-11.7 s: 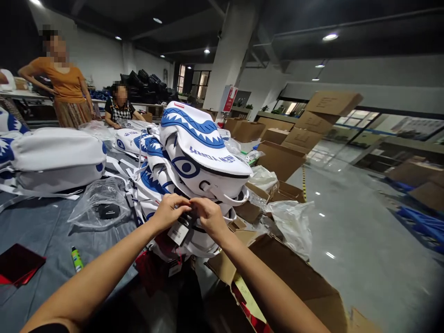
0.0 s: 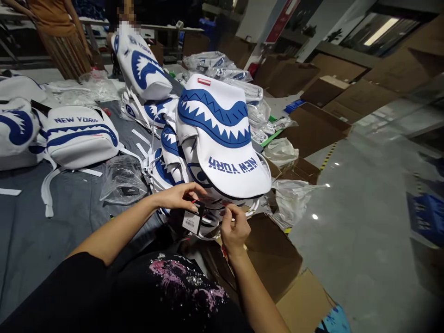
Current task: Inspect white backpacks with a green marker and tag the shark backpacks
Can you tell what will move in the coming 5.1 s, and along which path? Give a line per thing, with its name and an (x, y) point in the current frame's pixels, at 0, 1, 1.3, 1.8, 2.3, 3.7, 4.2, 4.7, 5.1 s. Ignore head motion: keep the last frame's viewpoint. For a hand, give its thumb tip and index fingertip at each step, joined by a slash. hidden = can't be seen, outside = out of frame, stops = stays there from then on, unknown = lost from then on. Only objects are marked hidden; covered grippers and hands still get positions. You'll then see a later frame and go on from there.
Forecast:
left hand: (198, 209)/(205, 195) (198, 200)/(201, 203) (198, 202)/(203, 205) (198, 204)/(199, 205) (201, 205)/(197, 210) (200, 205)/(201, 206) stops
right hand: (228, 211)/(226, 208) (209, 204)/(205, 204) (210, 206)/(201, 205) (209, 205)/(203, 207) (210, 208)/(204, 209) (209, 203)/(207, 203) stops

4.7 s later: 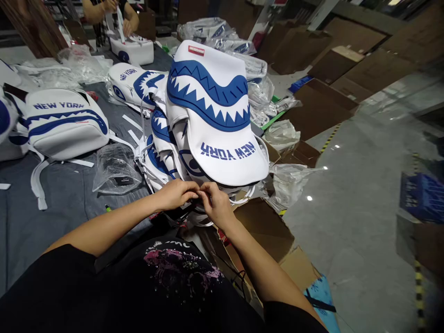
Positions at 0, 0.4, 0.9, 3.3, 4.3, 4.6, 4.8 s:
green marker: (108, 209) (108, 209) (108, 209) (108, 209) (126, 232) (121, 254) (122, 255)
white backpack: hidden hidden hidden (54, 287) (53, 285) (71, 284) (78, 281)
left hand: (197, 196)/(196, 196) (197, 195)/(196, 193) (201, 197)/(200, 193) (55, 291)/(40, 278) (141, 262)/(145, 250) unknown
right hand: (202, 192)/(201, 192) (203, 191)/(202, 191) (205, 193)/(207, 189) (90, 267)/(97, 259) (114, 254)/(109, 241) (113, 264)/(104, 264) (121, 266)/(108, 268)

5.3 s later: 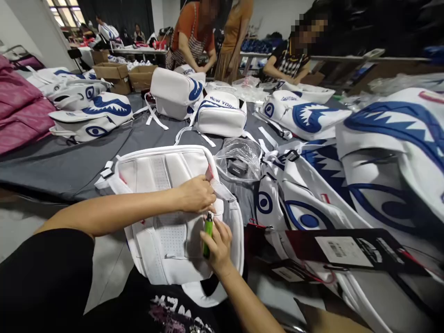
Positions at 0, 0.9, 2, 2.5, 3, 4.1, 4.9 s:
green marker: (207, 236) (218, 220) (219, 201) (222, 201) (221, 203) (233, 247) (200, 234)
white backpack: (177, 217) (178, 209) (170, 193) (170, 197) (177, 208) (173, 237) (182, 233)
left hand: (214, 210)/(203, 200) (200, 203)/(196, 190) (202, 202)/(198, 198) (202, 202)/(198, 197) (202, 202)/(200, 196) (192, 222)/(185, 207) (186, 206)/(201, 177)
right hand: (208, 243)/(199, 239) (209, 218)/(209, 211) (207, 194)/(209, 199) (207, 194)/(209, 199) (207, 195)/(209, 200) (201, 217)/(199, 206) (187, 225)/(185, 216)

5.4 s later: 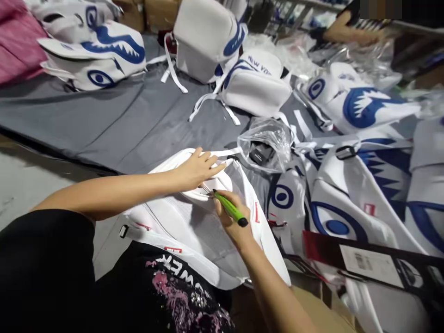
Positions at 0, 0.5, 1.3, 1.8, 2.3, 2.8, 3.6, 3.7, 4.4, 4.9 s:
green marker: (230, 208) (222, 198) (220, 195) (217, 192) (212, 190) (210, 190) (205, 189) (206, 189) (202, 187) (201, 186)
white backpack: (205, 222) (195, 211) (193, 203) (195, 203) (195, 202) (195, 204) (208, 207) (209, 207) stops
left hand: (204, 181)/(226, 162) (207, 180)/(226, 161) (209, 176)/(225, 160) (206, 174)/(225, 160) (207, 170)/(224, 160) (207, 169)/(224, 160) (186, 176)/(219, 155) (186, 174)/(217, 156) (183, 173)/(217, 156) (183, 174)/(215, 154)
right hand: (214, 200)/(214, 193) (212, 195)/(209, 188) (215, 195)/(209, 191) (212, 191)/(207, 185) (206, 189)/(205, 184) (204, 189)/(204, 184) (200, 187)/(198, 181) (200, 187)/(199, 181) (195, 185)/(194, 179) (194, 184)/(194, 177)

